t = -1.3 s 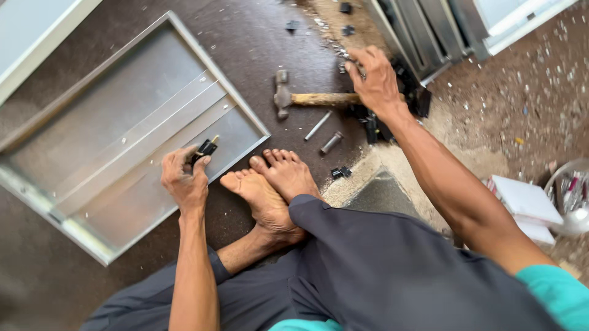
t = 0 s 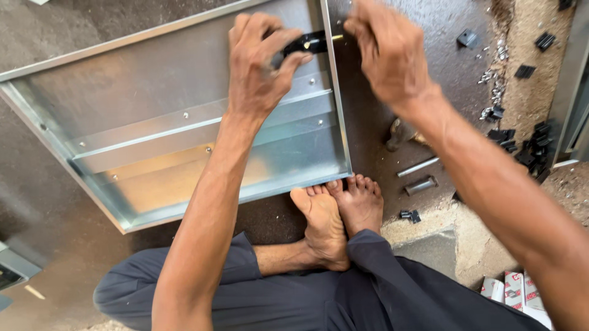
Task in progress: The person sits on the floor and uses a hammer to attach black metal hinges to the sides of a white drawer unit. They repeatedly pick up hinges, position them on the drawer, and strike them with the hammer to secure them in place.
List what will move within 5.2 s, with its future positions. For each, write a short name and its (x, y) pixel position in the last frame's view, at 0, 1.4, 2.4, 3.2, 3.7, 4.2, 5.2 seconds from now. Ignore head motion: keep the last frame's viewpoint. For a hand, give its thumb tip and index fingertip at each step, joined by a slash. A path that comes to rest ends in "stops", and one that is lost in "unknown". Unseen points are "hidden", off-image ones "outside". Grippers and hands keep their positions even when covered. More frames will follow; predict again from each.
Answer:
wooden-handled hammer: (416, 138) (401, 75) (530, 78) (539, 99) (454, 98) (474, 126) (437, 144)
black hinge with brass pin: (308, 44) (329, 40) (341, 49) stops
thin silver punch rod: (419, 166) hidden hidden (340, 10) outside (477, 122) (477, 122)
short thick steel punch: (421, 185) (421, 185) (421, 185) (421, 185) (421, 185) (442, 174) outside
left hand: (307, 55)/(299, 37) (322, 37)/(311, 33) (411, 153)/(424, 136) (331, 21)/(340, 0) (340, 24)/(342, 10) (429, 178)/(436, 156) (330, 5)/outside
right hand: (344, 29)/(351, 27) (415, 130)/(413, 136) (507, 131)/(481, 151) (470, 129)/(459, 142) (454, 141)/(454, 161) (473, 163)/(472, 180) (444, 178)/(447, 197)

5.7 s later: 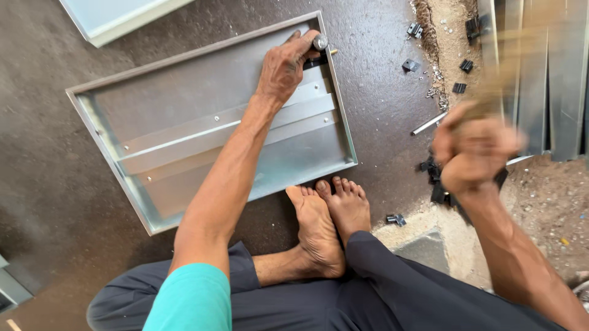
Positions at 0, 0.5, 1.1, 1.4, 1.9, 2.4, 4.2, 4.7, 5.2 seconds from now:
shallow metal drawer panel: (216, 124) (216, 124) (216, 124) (216, 124) (225, 127) (224, 114) hidden hidden (225, 114)
wooden-handled hammer: (502, 74) (573, 106) (420, 161) (428, 158) (428, 158) (428, 158) (357, 81) (382, 68) (491, 110)
small dark metal block: hidden hidden hidden (406, 85) (424, 57) stops
left hand: (311, 48)/(319, 34) (311, 52)/(317, 29) (309, 71)/(299, 51) (298, 77)/(291, 62) (269, 200)/(256, 190) (264, 161)/(251, 164) unknown
right hand: (456, 129)/(436, 135) (485, 124)/(453, 107) (433, 175)/(433, 171) (422, 76)/(426, 74) (353, 135)/(352, 130) (351, 107)/(349, 95) (375, 133)/(378, 151) (387, 134)/(381, 145) (433, 154)/(415, 138)

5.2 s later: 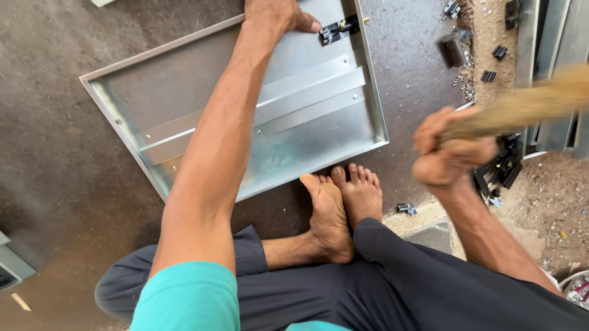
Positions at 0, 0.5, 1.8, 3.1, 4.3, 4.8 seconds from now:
shallow metal drawer panel: (239, 103) (236, 103) (242, 100) (266, 125) (209, 105) (209, 105)
wooden-handled hammer: (525, 106) (373, 84) (362, 83) (406, 142) stops
left hand: (314, 24)/(291, 3) (315, 26)/(288, 4) (312, 31)/outside (351, 183)/(328, 161) (349, 181)/(348, 161) (277, 123)/(275, 100)
right hand: (460, 147)/(438, 132) (387, 131)/(383, 146) (388, 129)/(388, 154) (369, 204)/(373, 189) (426, 191)/(426, 184) (446, 91)/(449, 91)

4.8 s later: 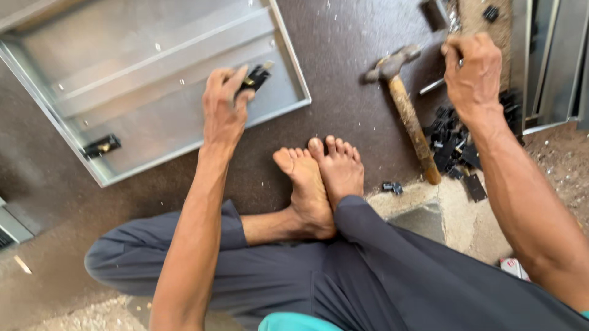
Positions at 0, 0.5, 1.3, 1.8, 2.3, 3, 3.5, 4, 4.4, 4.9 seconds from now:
wooden-handled hammer: (406, 110) (406, 110) (406, 110) (406, 110) (406, 110) (359, 87) (335, 73) (401, 159) (422, 156) (395, 93)
black hinge with brass pin: (255, 78) (263, 63) (267, 57) (262, 53) (278, 42) (271, 63) stops
thin silver punch rod: (433, 86) (433, 86) (433, 86) (433, 86) (433, 86) (433, 86) (433, 86) (433, 86) (377, 68) (292, 39)
left hand: (253, 91)/(249, 65) (265, 76)/(266, 65) (272, 76)/(270, 64) (277, 79)/(270, 63) (292, 69)/(284, 54) (289, 65)/(280, 65) (291, 63)/(280, 65) (392, 82)/(398, 58) (374, 44)/(367, 40) (293, 48)/(294, 29)
right hand: (448, 49)/(452, 49) (421, 54)/(425, 58) (305, 58)/(311, 55) (291, 76)/(304, 77) (320, 72)/(328, 66) (371, 130)/(376, 140) (354, 111)/(362, 127) (412, 191)/(413, 207) (432, 189)/(431, 207) (408, 141)/(409, 160)

